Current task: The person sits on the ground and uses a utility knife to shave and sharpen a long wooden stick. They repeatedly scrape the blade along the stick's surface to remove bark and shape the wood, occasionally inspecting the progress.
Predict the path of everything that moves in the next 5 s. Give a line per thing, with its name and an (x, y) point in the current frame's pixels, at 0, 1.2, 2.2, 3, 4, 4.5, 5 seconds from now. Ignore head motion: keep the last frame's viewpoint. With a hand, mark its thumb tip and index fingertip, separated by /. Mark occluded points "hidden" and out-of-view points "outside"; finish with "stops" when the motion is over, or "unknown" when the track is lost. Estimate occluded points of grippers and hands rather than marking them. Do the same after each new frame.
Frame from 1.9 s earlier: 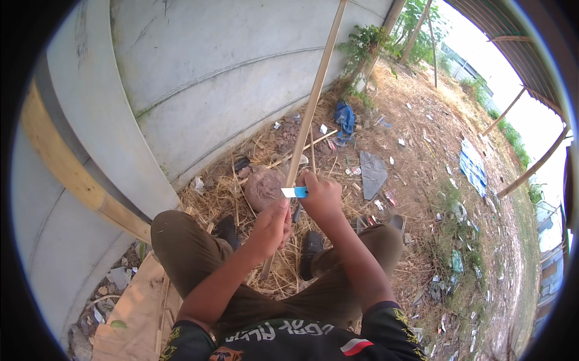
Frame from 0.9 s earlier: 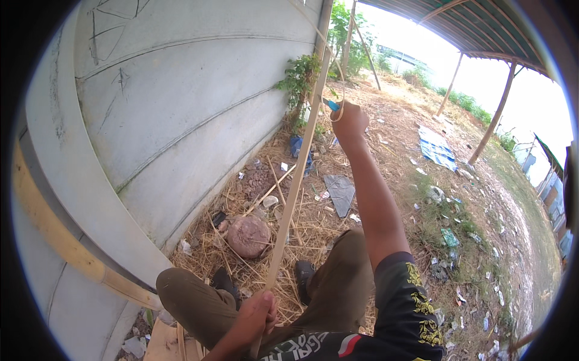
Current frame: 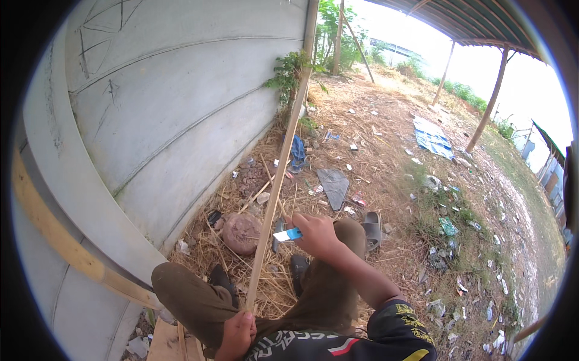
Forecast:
long wooden stick: (277, 185) (322, 187) (318, 184) (305, 213) (325, 231) (330, 203) (323, 208)
blue utility knife: (294, 234) (378, 88) (345, 206) (309, 229) (381, 154) (334, 225) (328, 217)
left hand: (246, 313)/(250, 327) (256, 331)/(255, 346) (264, 315)/(264, 334) (290, 297)/(280, 297) (259, 330)/(249, 332) (291, 295)/(281, 300) (298, 294)/(291, 303)
right hand: (292, 226)/(297, 224) (383, 94)/(383, 96) (333, 200)/(338, 215) (313, 224)/(316, 224) (370, 158)/(373, 164) (332, 225)/(336, 223) (334, 217)/(337, 217)

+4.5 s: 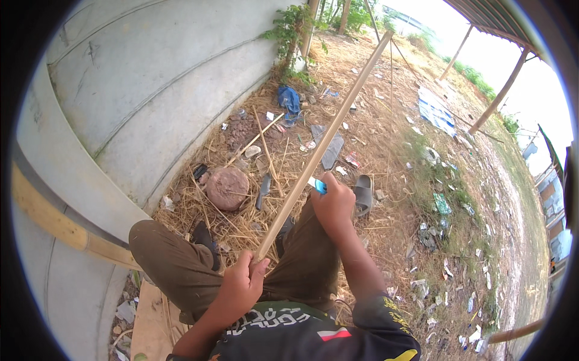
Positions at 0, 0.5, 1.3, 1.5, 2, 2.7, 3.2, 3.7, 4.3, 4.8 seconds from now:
long wooden stick: (316, 161) (308, 166) (311, 194) (268, 223) (306, 182) (303, 196) (302, 180) (297, 203) (295, 198) (287, 195)
blue utility knife: (320, 187) (314, 177) (418, 112) (444, 146) (301, 211) (347, 130) (318, 166) (375, 130) (379, 193) (362, 186)
left hand: (266, 262)/(255, 267) (272, 262)/(264, 272) (230, 307)/(222, 305) (211, 323)/(203, 324) (260, 267)/(254, 278) (268, 274)/(260, 284) (270, 268)/(262, 279) (236, 292)/(225, 300) (247, 273)/(241, 283) (244, 271)/(241, 282)
right hand: (318, 186)/(322, 184) (321, 178)/(324, 178) (413, 121)/(414, 124) (433, 146)/(433, 153) (308, 211)/(311, 209) (348, 139)/(350, 142) (329, 166)/(331, 169) (376, 139)/(378, 139) (375, 196)/(376, 187) (358, 198)/(349, 192)

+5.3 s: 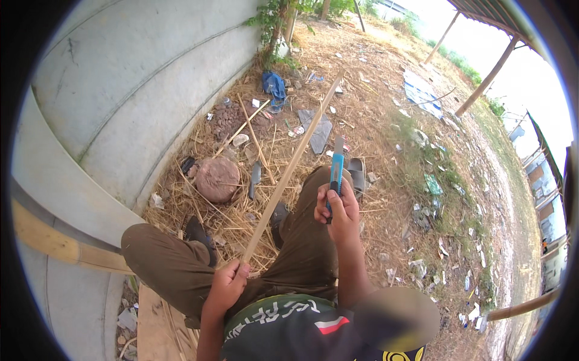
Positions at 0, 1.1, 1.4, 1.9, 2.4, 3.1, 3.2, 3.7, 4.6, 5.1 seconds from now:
long wooden stick: (283, 182) (290, 168) (270, 162) (287, 179) (257, 176) (299, 178) (300, 188) (308, 200) (279, 157) (243, 148)
blue utility knife: (336, 172) (299, 180) (285, 153) (337, 81) (354, 137) (339, 137) (346, 128) (408, 105) (280, 207) (256, 184)
left hand: (248, 267)/(242, 279) (259, 273)/(251, 284) (255, 269)/(248, 280) (251, 294)/(240, 303) (231, 297)/(227, 307) (248, 297)/(238, 307) (248, 300)/(239, 309) (234, 321)/(230, 327) (266, 245)/(264, 251) (252, 235)/(253, 245)
right hand: (335, 188)/(330, 170) (305, 176)/(308, 177) (291, 146)/(293, 148) (346, 90)/(346, 93) (347, 137)/(351, 141) (344, 136)/(347, 140) (353, 129)/(354, 134) (408, 112)/(408, 115) (287, 198)/(292, 200) (264, 171)/(266, 172)

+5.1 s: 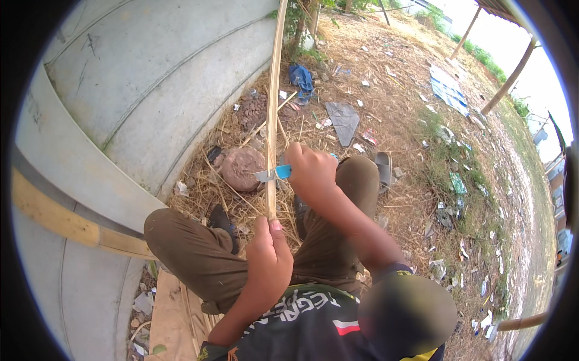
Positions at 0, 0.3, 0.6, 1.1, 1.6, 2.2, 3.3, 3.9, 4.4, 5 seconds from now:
long wooden stick: (271, 135) (252, 131) (290, 143) (280, 142) (279, 141) (242, 131) (225, 161) (212, 166) (202, 155) (154, 143)
blue utility knife: (283, 171) (265, 150) (330, 76) (290, 200) (290, 197) (255, 143) (313, 101) (267, 213) stops
large black knife: (282, 169) (282, 169) (282, 169) (282, 169) (282, 169) (282, 169) (282, 169) (282, 169) (285, 154) (298, 151)
left hand: (278, 222)/(277, 232) (264, 219)/(265, 229) (277, 243)/(275, 252) (279, 230)/(281, 240) (286, 230)/(282, 238) (260, 217)/(260, 226) (215, 257)/(216, 271) (189, 211)/(203, 211) (97, 192)/(143, 192) (109, 125)/(115, 137)
right hand: (291, 160)/(293, 160) (275, 141)/(278, 143) (334, 84)/(338, 90) (292, 190)/(299, 193) (293, 180)/(300, 187) (263, 131)/(265, 136) (299, 110)/(307, 119) (266, 213)/(270, 210) (282, 179)/(293, 172) (296, 165)/(296, 174)

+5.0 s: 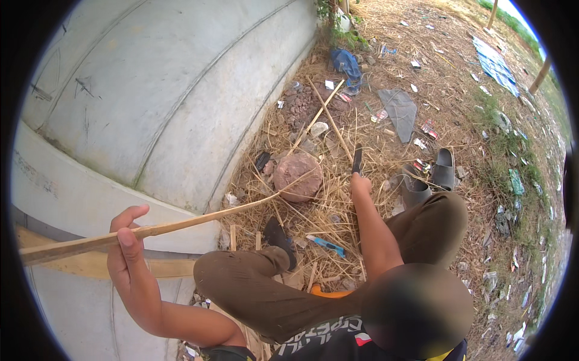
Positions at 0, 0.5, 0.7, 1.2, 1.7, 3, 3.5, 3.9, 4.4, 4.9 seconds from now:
long wooden stick: (181, 225) (195, 199) (196, 196) (204, 192) (206, 198) (207, 195) (206, 195) (204, 195) (201, 199) (199, 208)
large black knife: (357, 161) (361, 131) (333, 143) (306, 197) (286, 177) (307, 185) (302, 187) (305, 177) (315, 205) (318, 208)
left hand: (114, 233)/(132, 222) (91, 223)/(143, 210) (121, 211)/(167, 202) (111, 220)/(151, 212) (101, 237)/(140, 224) (97, 243)/(142, 228) (96, 242)/(141, 224) (98, 242)/(142, 221) (97, 248)/(140, 225) (95, 256)/(127, 259)
right hand: (355, 172)/(355, 181) (332, 177)/(334, 181) (314, 193)/(316, 199) (308, 218)/(313, 224) (292, 204)/(299, 209) (307, 214)/(311, 216) (307, 214)/(312, 217) (305, 211)/(311, 214) (328, 235)/(332, 231) (332, 244)/(332, 238)

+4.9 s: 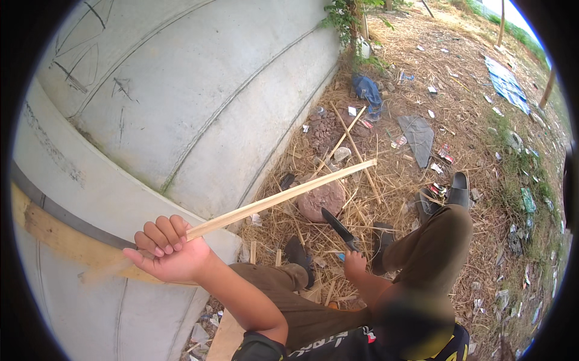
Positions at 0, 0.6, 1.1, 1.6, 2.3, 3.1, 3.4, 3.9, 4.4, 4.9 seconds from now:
long wooden stick: (237, 215) (224, 216) (240, 248) (281, 294) (326, 278) (327, 275) (325, 281) (335, 287) (338, 277) (326, 269)
blue utility knife: (341, 256) (354, 226) (408, 208) (399, 225) (433, 216) (402, 227) (360, 254) (373, 218) (402, 198) (371, 259)
large black knife: (339, 228) (351, 249) stops
left hand: (124, 248)/(158, 255) (116, 268)/(141, 268) (110, 308)/(131, 313) outside/(193, 360) (341, 265)/(337, 272) (332, 243)/(343, 243) (333, 243)/(336, 249) (343, 251)/(344, 260) (343, 252)/(347, 267) (331, 247)/(343, 253)
right hand: (350, 264)/(351, 259) (346, 219)/(352, 219) (375, 162)/(370, 169) (365, 187)/(366, 188) (395, 170)/(394, 170) (371, 190)/(375, 189) (347, 225)/(359, 214) (364, 194)/(374, 192) (386, 170)/(391, 179) (348, 230)/(356, 219)

